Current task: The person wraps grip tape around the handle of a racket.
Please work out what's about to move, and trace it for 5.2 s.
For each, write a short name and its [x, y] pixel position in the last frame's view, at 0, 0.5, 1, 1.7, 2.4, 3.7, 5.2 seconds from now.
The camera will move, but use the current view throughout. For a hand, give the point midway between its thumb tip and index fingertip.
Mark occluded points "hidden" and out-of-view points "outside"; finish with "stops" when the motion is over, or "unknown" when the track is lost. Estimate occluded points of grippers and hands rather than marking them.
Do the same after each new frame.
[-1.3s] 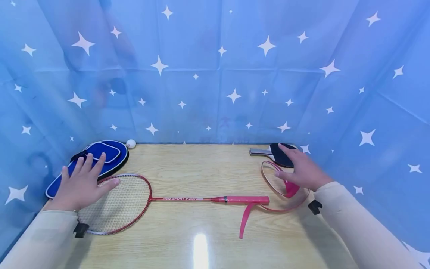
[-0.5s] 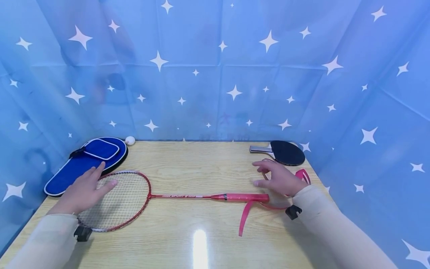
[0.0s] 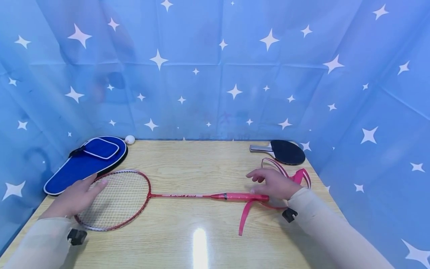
red badminton racket: [171, 196] [171, 196] [171, 196] [172, 188] [175, 178] [168, 163] [158, 154]
left hand: [105, 177] [99, 181] [98, 182] [89, 176] [88, 165] [82, 148] [98, 141]
right hand: [254, 184] [253, 192] [252, 199] [255, 193] [257, 191] [246, 192] [227, 208]

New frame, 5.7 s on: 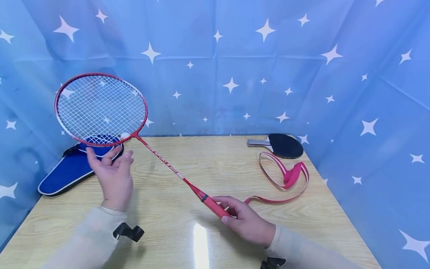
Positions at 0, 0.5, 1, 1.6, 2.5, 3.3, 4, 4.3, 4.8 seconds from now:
red badminton racket: [151, 149] [152, 145] [152, 139] [163, 125] [195, 106] stops
left hand: [112, 149] [156, 151] [164, 146] [174, 133] [203, 141] [205, 165] stops
right hand: [221, 209] [219, 211] [215, 207] [208, 198] [207, 182] [208, 183] [223, 179] [237, 191] [255, 200]

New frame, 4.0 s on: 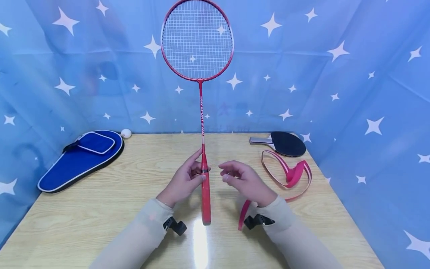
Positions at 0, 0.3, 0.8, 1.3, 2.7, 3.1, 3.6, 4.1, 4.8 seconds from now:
pink grip tape: [292, 178] [292, 178] [292, 176] [291, 177] [282, 174] [271, 171] [268, 174] [266, 173] [269, 175]
right hand: [225, 173] [239, 185] [256, 196] [255, 199] [241, 164] [234, 153] [229, 150] [226, 149] [224, 153]

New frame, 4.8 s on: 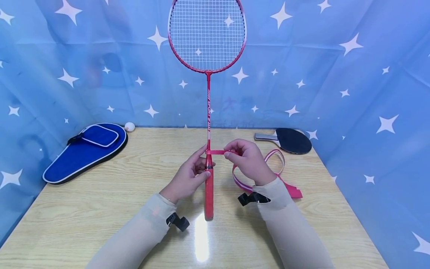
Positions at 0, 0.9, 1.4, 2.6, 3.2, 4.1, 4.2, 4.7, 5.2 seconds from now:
red badminton racket: [209, 96] [210, 96] [214, 95] [216, 95] [219, 96] [219, 95] [219, 95] [221, 94] [217, 93]
left hand: [214, 158] [215, 159] [216, 160] [217, 160] [219, 161] [217, 165] stops
right hand: [230, 151] [229, 154] [223, 150] [223, 152] [221, 152] stops

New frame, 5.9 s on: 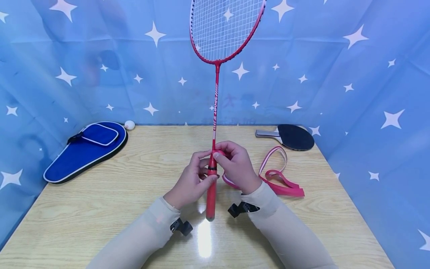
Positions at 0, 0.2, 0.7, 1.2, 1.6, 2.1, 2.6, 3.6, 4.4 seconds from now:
red badminton racket: [216, 90] [214, 92] [214, 96] [221, 101] [216, 103] [217, 103] [222, 103] [215, 102] [205, 102]
left hand: [220, 164] [219, 164] [217, 165] [216, 171] stops
right hand: [219, 152] [220, 151] [220, 155] [219, 161] [219, 164] [223, 161] [223, 163] [221, 162] [219, 164]

